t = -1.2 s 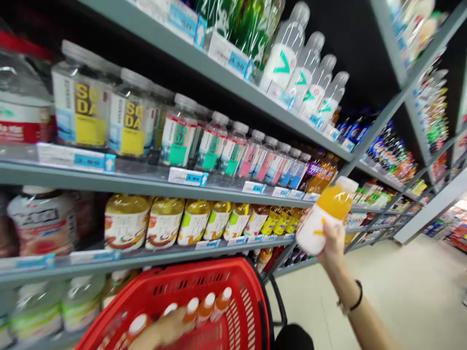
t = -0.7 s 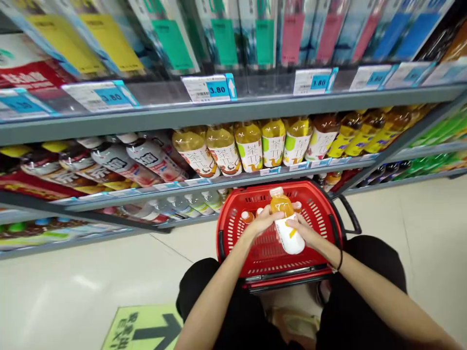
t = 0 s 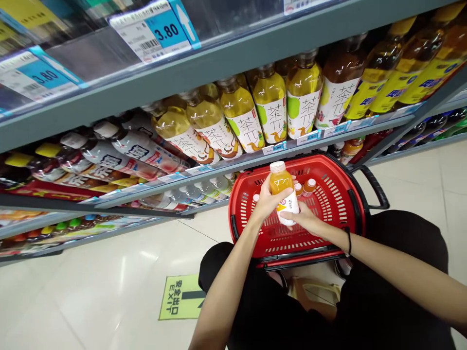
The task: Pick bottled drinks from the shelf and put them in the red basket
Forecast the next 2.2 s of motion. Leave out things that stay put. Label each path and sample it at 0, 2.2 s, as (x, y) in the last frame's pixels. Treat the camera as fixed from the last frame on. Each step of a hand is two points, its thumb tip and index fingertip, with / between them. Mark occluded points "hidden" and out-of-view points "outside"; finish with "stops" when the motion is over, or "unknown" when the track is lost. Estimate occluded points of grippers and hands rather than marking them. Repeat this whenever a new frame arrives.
orange drink bottle with white label: (284, 193) (291, 206)
left hand: (295, 191)/(287, 175) (303, 207)/(289, 195)

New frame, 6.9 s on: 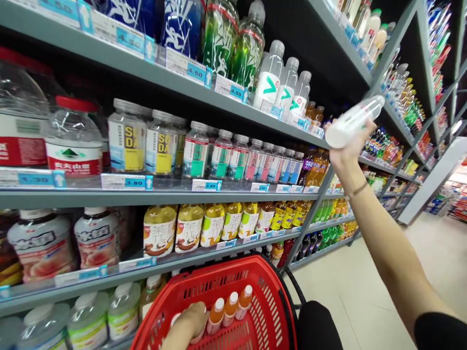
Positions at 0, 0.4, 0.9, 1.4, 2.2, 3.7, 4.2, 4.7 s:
orange drink bottle with white label: (197, 323) (204, 318) (212, 313) hidden hidden hidden hidden hidden
clear bottle with white and green label: (353, 122) (273, 282) (238, 288) (236, 300) stops
left hand: (204, 312)/(205, 320) (231, 280)/(233, 283) (247, 280)/(239, 278) (251, 301)/(238, 287) (251, 304)/(237, 293) (249, 302)/(237, 290) (248, 301)/(236, 291) (251, 304)/(237, 292)
right hand: (373, 118)/(342, 108) (279, 283)/(266, 274) (242, 292)/(235, 300) (225, 346)/(225, 317) outside/(225, 321) (225, 349)/(224, 330) (224, 349)/(224, 331) outside/(222, 321)

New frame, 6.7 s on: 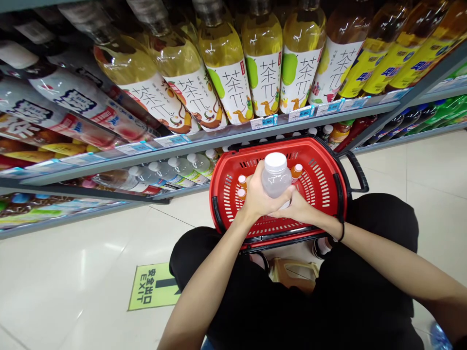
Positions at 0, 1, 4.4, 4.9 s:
clear bottle with white and green label: (277, 178) (273, 181) (261, 185) (254, 191)
left hand: (292, 188)/(275, 176) (290, 177)/(275, 166) (275, 185)/(267, 185) (271, 186)/(268, 183)

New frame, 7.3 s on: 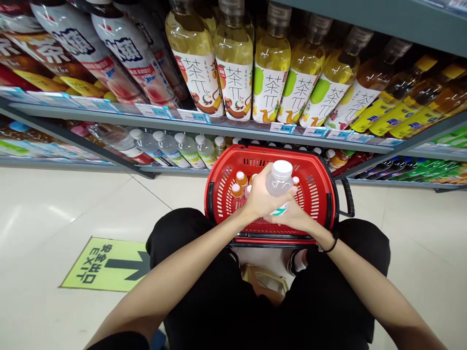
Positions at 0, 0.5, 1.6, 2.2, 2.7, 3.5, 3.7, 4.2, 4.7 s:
right hand: (262, 221)/(260, 198) (262, 222)/(262, 195) (262, 221)/(262, 197) (262, 220)/(265, 206) stops

